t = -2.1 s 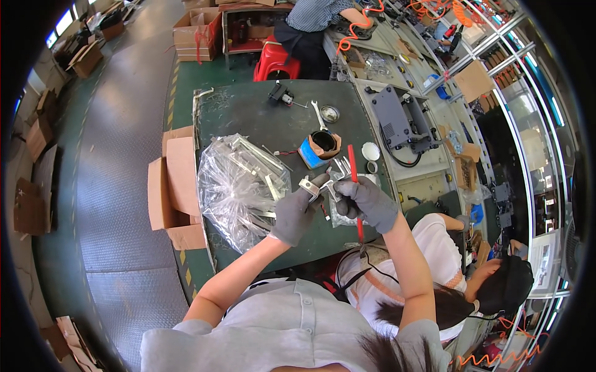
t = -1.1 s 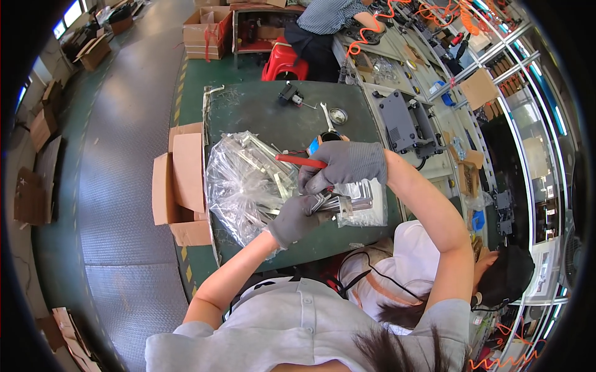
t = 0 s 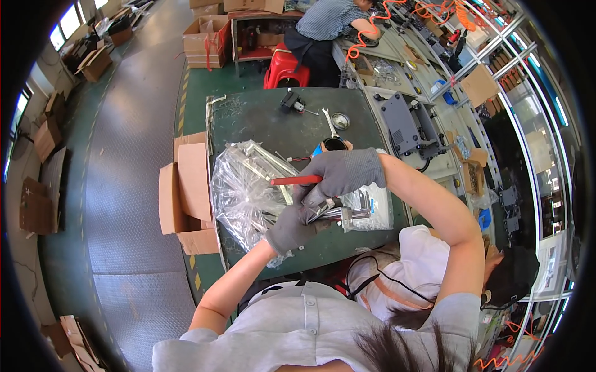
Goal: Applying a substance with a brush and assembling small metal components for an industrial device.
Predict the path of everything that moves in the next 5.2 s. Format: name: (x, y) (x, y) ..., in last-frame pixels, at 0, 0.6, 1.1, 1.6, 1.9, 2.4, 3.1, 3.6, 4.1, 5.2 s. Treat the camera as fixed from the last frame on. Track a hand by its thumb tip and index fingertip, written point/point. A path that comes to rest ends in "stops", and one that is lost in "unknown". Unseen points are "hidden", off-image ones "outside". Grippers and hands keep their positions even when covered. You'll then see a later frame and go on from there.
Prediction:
red-handled brush: (321, 179) (320, 174) (337, 121) (359, 134) (328, 134) (365, 109) (345, 151) (333, 144) (333, 128) (361, 151)
bundle of metal brackets: (332, 212) (331, 207) (318, 204) (290, 211) (289, 212) (278, 208) (299, 238) (300, 243) stops
left hand: (328, 224)/(329, 212) (325, 224)/(328, 211) (311, 217)/(315, 206) (286, 220)/(289, 214) (282, 222)/(286, 215) (279, 220)/(279, 206) (290, 248)/(297, 235) (290, 258)/(296, 248) stops
right hand: (311, 207)/(302, 205) (311, 195)/(301, 195) (319, 134)/(323, 133) (351, 126)/(355, 130) (322, 137)/(326, 134) (358, 106)/(361, 108) (361, 131)/(356, 128) (340, 128)/(340, 122) (338, 117)/(336, 113) (370, 131)/(372, 125)

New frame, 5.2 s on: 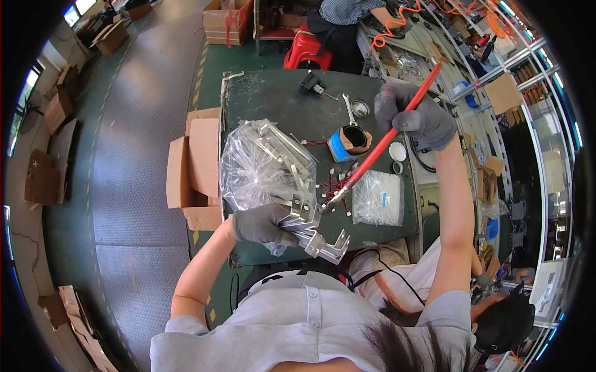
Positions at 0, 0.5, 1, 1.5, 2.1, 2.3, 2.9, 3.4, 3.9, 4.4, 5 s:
red-handled brush: (384, 143) (392, 131) (399, 190) (394, 199) (389, 200) (397, 197) (434, 168) (413, 156) (440, 134) (352, 176) (445, 152)
bundle of metal brackets: (307, 232) (309, 229) (262, 172) (264, 170) (261, 165) (264, 164) (271, 177) (281, 198) (283, 191) (292, 165) (288, 170)
left hand: (295, 247)/(301, 237) (299, 240)/(310, 228) (266, 183)/(264, 167) (264, 183)/(264, 165) (261, 176)/(260, 159) (264, 176)/(264, 158) (269, 198)/(270, 177) (269, 217)/(274, 200) (272, 213)/(278, 191) (289, 189)/(283, 162) (279, 194)/(282, 170)
right hand: (396, 124)/(397, 117) (408, 112)/(407, 110) (441, 184)/(427, 182) (418, 190)/(408, 192) (422, 191)/(412, 196) (433, 192)/(422, 193) (481, 160)/(465, 161) (446, 122)/(437, 129) (442, 120)/(435, 123) (325, 172)/(335, 170) (471, 155)/(450, 155)

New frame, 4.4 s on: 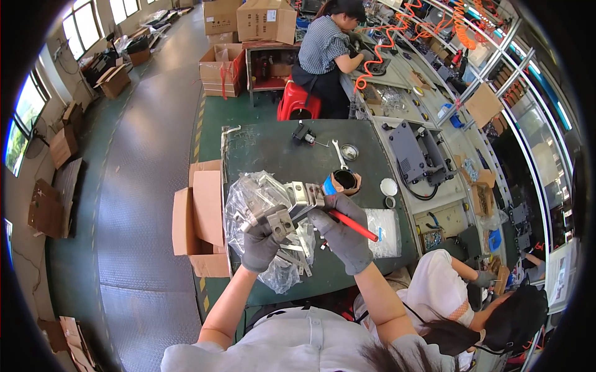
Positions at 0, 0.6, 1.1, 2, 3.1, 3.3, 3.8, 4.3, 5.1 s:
red-handled brush: (337, 216) (415, 182) (385, 178) (382, 174) (397, 180) (399, 179) (385, 187) (402, 220) outside
bundle of metal brackets: (287, 211) (284, 215) (284, 241) (289, 238) (295, 251) (296, 254) (300, 261) (287, 274) outside
left hand: (286, 232)/(280, 209) (278, 236)/(279, 216) (273, 258)/(274, 237) (278, 258)/(280, 234) (285, 265)/(294, 251) (284, 267)/(293, 252) (287, 274)/(297, 257) (276, 288)/(287, 274) outside
right hand: (314, 215)/(323, 212) (437, 178)/(421, 183) (417, 121)/(405, 148) (409, 129)/(397, 152) (434, 130)/(421, 158) (437, 117)/(425, 152) (404, 133)/(388, 161) (443, 175)/(414, 200) outside

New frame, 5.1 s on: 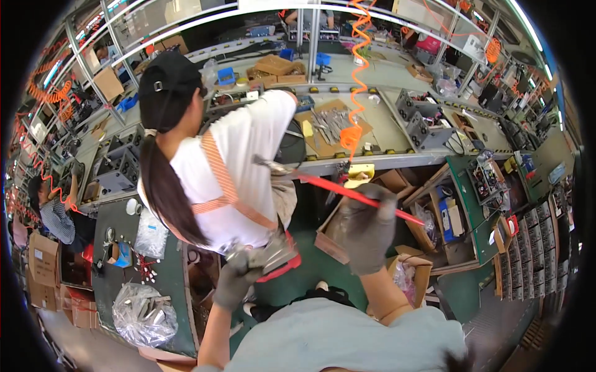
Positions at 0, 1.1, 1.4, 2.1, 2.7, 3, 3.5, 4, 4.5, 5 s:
red-handled brush: (339, 190) (465, 212) (471, 191) (283, 240) (147, 289) (132, 288) (115, 274) (110, 277) (110, 286) (107, 287)
bundle of metal brackets: (268, 258) (329, 119) (314, 128) hidden hidden hidden hidden hidden hidden hidden
left hand: (258, 272)/(258, 257) (318, 116)/(310, 117) (364, 140)/(360, 142) (194, 323)/(193, 321) (170, 336)/(172, 338) (171, 339)/(174, 342) (171, 329)/(171, 342) (175, 330)/(182, 338) (173, 330)/(180, 339) (166, 333)/(169, 334)
right hand: (395, 202)/(367, 194) (490, 226)/(481, 217) (492, 203)/(485, 193) (318, 206)/(300, 219) (140, 258)/(139, 268) (123, 257)/(124, 266) (105, 242)/(106, 250) (101, 247)/(103, 253) (101, 257)/(103, 264) (96, 260)/(98, 265)

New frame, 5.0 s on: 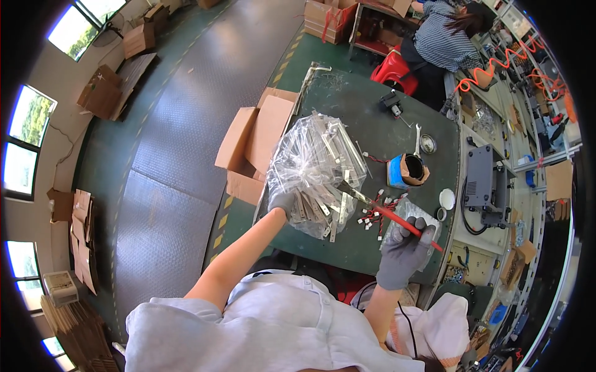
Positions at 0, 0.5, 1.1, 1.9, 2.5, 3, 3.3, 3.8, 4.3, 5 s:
red-handled brush: (389, 215) (378, 220) (378, 232) (365, 257) (326, 220) (339, 248) (332, 254) (394, 261) (399, 214) (383, 199)
bundle of metal brackets: hidden hidden hidden (314, 185) (296, 186) (308, 197) (307, 211) (310, 224) (311, 241) (322, 211)
L-shaped metal bracket: hidden hidden hidden hidden hidden hidden hidden (337, 274) (363, 236) (335, 227)
left hand: (295, 194)/(294, 190) (308, 184)/(315, 184) (306, 223)/(310, 221) (306, 171)/(311, 170) (294, 177)/(298, 177) (306, 184)/(312, 184) (308, 199)/(316, 200) (314, 225)/(319, 225) (314, 245)/(318, 245) (316, 236)/(332, 219)
right hand: (433, 232)/(425, 228) (426, 237)/(419, 233) (426, 254)/(414, 247) (399, 289)/(386, 274) (305, 214)/(307, 210) (322, 244)/(325, 236) (315, 248)/(322, 233) (386, 272)/(383, 264) (383, 208)/(381, 211) (366, 184)/(360, 187)

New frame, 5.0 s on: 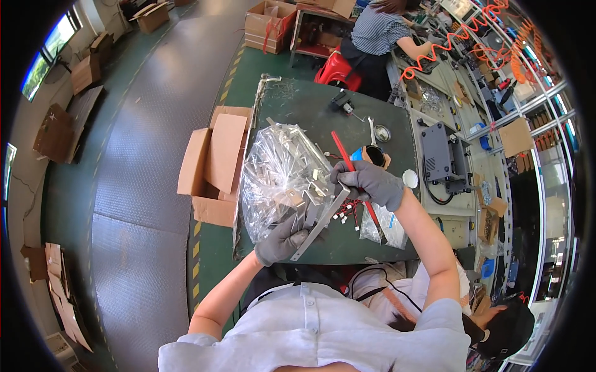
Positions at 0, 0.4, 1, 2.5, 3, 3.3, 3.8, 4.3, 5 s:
red-handled brush: (359, 188) (379, 187) (388, 193) (389, 183) (382, 219) (386, 216) (452, 206) (428, 162) (380, 131)
bundle of metal brackets: (305, 212) (324, 215) (326, 212) (351, 220) (341, 203) (345, 201) (326, 205) (294, 198) (301, 198)
L-shaped metal bracket: (322, 223) (346, 218) (358, 225) (368, 234) (361, 224) (356, 218) (348, 207) (311, 206) (320, 204)
left hand: (306, 236)/(316, 217) (319, 243)/(330, 230) (323, 244)/(327, 240) (337, 249)/(345, 234) (332, 229)/(337, 212) (337, 234)/(343, 220) (320, 233)/(329, 222) (288, 230)/(297, 223) (296, 226)/(303, 221)
right hand: (341, 178)/(336, 182) (358, 177)/(350, 181) (363, 190)/(351, 191) (366, 195)/(361, 189) (358, 210)/(358, 195) (361, 207)/(360, 196) (432, 190)/(433, 168) (436, 151)/(432, 153) (379, 131)/(379, 128)

